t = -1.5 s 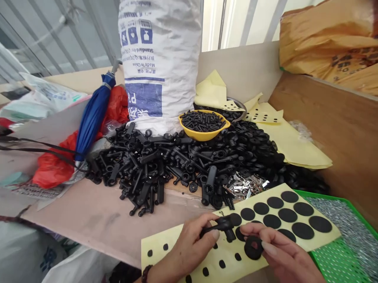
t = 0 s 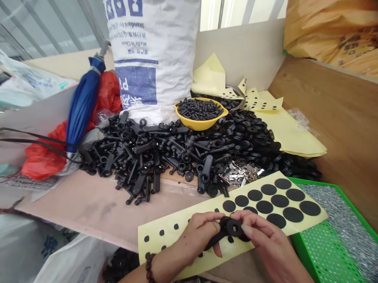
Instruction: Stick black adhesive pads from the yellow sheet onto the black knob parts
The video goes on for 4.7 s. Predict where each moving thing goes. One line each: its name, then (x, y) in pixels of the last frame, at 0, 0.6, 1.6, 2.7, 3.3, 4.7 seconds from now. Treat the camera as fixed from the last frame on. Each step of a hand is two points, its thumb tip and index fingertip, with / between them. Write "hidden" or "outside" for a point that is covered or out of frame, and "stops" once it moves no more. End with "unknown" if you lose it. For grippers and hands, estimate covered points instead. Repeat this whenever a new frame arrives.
round black adhesive pad: (234, 228) (235, 229) (231, 227) (226, 233) (224, 234) hidden
left hand: (220, 225)/(231, 224) (219, 234)/(233, 224) (222, 230)/(233, 222) (228, 231)/(232, 229) (227, 229)/(228, 228) (232, 236)/(230, 228)
right hand: (241, 224)/(248, 237) (243, 225)/(250, 238) (238, 225)/(246, 237) (233, 232)/(238, 244) (236, 226)/(225, 218) (244, 221)/(238, 217)

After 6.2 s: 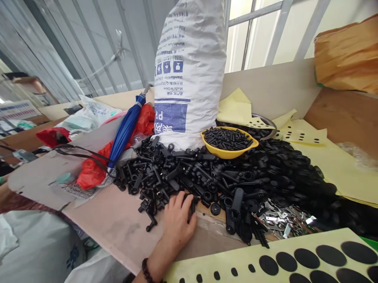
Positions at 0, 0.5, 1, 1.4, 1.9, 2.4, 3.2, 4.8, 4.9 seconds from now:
yellow sheet of black pads: (275, 277) (275, 277) (275, 277) (275, 277) (275, 277) (275, 277) (275, 277) outside outside
black plastic crank knob: (193, 206) (211, 211) (246, 260) outside outside outside outside hidden hidden
left hand: (190, 212)/(192, 197) (205, 218)/(211, 209) (256, 264)/(249, 244) outside (263, 278)/outside (263, 282)/outside outside outside outside

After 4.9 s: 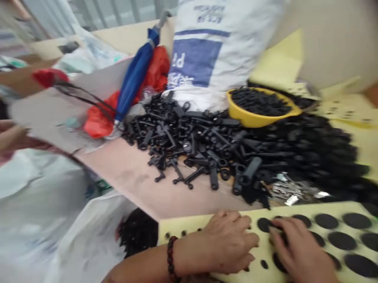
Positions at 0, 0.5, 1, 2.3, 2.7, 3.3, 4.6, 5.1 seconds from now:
yellow sheet of black pads: (269, 242) (272, 240) (268, 237) (278, 239) stops
black plastic crank knob: hidden hidden hidden (211, 167) (272, 227) (265, 232) (270, 232) (261, 230)
round black adhesive pad: (265, 225) (266, 222) (267, 220) hidden (303, 238) (284, 236) (277, 233) (268, 234)
left hand: (256, 259)/(250, 245) (264, 245)/(260, 227) (264, 244)/(262, 224) (214, 176)/(214, 157) (272, 237)/(279, 221) (263, 241)/(282, 237) (279, 233)/(280, 235) (273, 237)/(272, 237)
right hand: (272, 232)/(270, 225) (278, 224)/(269, 225) (279, 223)/(272, 221) unknown

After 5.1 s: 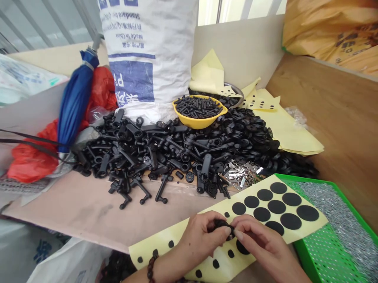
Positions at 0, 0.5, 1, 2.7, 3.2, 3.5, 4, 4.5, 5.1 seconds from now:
black plastic crank knob: (221, 228) (220, 229) (182, 254) hidden hidden hidden hidden hidden hidden
black plastic crank knob: hidden hidden hidden hidden (157, 175) (194, 205) (204, 207) (216, 216) (221, 224)
round black adhesive pad: (226, 230) (225, 231) (185, 256) hidden hidden hidden hidden hidden hidden
round black adhesive pad: (243, 245) (243, 245) (243, 245) (244, 253) (242, 243) (241, 237) (239, 227) (240, 226) (233, 225)
left hand: (229, 231)/(232, 230) (226, 228)/(228, 226) (185, 256)/(191, 252) (235, 269)/(231, 256) (162, 192)/(167, 178) (198, 218)/(195, 195) (198, 217)/(207, 202) (215, 220)/(217, 204) (219, 238)/(229, 219)
right hand: (236, 229)/(237, 241) (243, 219)/(230, 218) unknown

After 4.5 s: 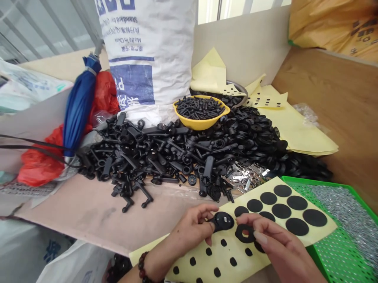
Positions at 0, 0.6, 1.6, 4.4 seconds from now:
black plastic crank knob: (219, 222) (224, 230) (228, 231) hidden
round black adhesive pad: (245, 233) (238, 232) (234, 232) hidden
left hand: (218, 227)/(220, 209) (223, 244)/(233, 224) (221, 231)/(238, 233) (193, 282)/(198, 249)
right hand: (252, 231)/(258, 243) (245, 230)/(253, 243) (241, 230)/(248, 243) (248, 233)/(242, 228)

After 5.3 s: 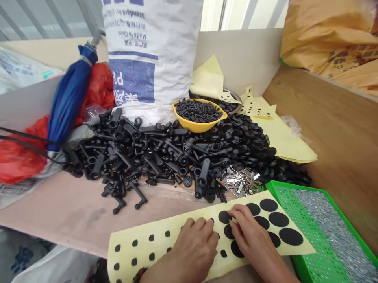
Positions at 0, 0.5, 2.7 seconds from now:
left hand: (217, 245)/(214, 241) (223, 230)/(222, 222) unknown

